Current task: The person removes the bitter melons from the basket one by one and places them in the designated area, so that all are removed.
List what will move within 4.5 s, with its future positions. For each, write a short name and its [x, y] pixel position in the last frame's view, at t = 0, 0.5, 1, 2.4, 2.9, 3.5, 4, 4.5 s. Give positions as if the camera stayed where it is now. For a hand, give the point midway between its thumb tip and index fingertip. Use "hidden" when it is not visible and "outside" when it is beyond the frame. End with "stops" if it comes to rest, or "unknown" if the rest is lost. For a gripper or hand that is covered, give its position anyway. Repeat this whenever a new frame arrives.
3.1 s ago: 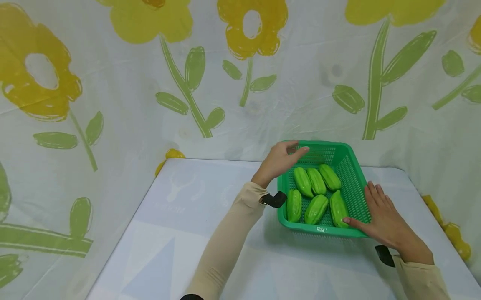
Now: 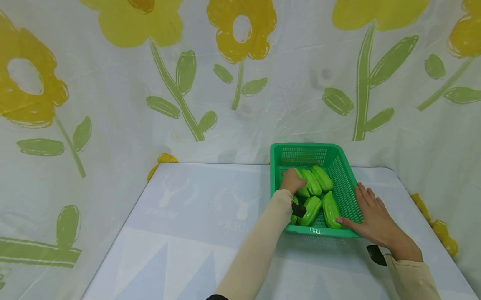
green bitter melon: [300, 182] [300, 178] [301, 176] [276, 166] [268, 166] [259, 167] [252, 167] [246, 169]
left hand: [301, 182] [299, 174] [298, 169] [272, 162] [263, 162] [254, 163] [247, 166] [240, 169]

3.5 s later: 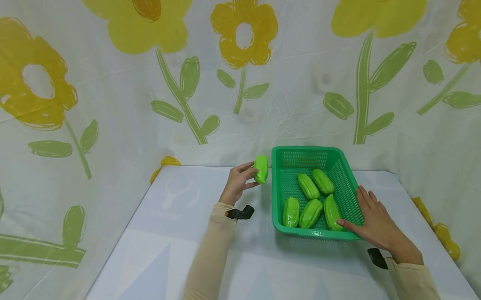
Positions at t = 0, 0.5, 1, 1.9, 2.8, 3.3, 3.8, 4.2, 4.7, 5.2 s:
green bitter melon: [261, 169] [254, 169] [248, 171] [236, 179] [231, 180] [230, 181] [230, 182] [229, 183] [228, 185] [228, 188]
left hand: [255, 166] [248, 168] [242, 171] [230, 179] [225, 181] [224, 181] [223, 182] [223, 183] [222, 185] [221, 188]

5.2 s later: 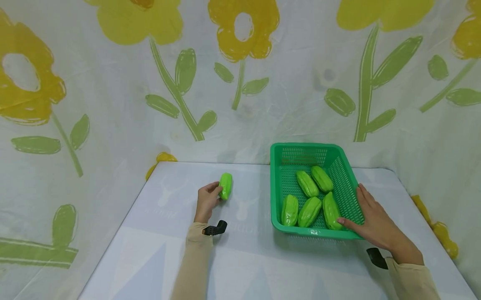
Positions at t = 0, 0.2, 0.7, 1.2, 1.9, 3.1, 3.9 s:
left hand: [219, 185] [219, 185] [218, 186] [212, 179] [223, 175] [278, 183] [297, 195]

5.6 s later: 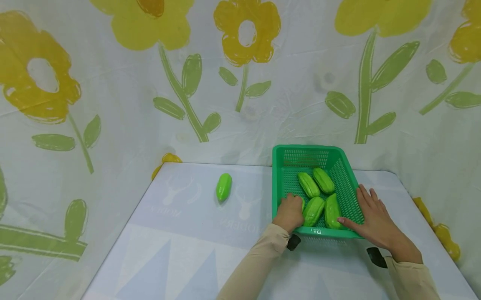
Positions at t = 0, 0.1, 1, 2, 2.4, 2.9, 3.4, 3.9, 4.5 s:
green bitter melon: [299, 206] [299, 206] [302, 202] [306, 202] [307, 200] [294, 194] [279, 187] [266, 184] [258, 183]
left hand: [299, 215] [299, 216] [303, 209] [307, 195] [304, 193] [291, 187] [275, 180] [261, 178] [252, 178]

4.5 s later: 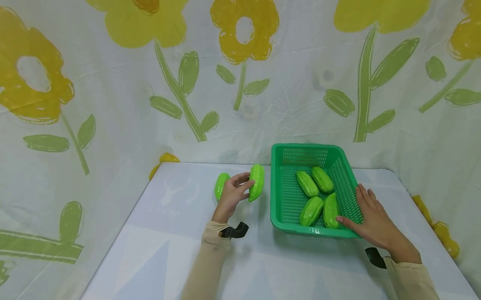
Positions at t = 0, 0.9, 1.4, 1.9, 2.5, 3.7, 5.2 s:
left hand: [251, 178] [250, 181] [252, 183] [251, 184] [251, 185] [249, 178] [282, 164]

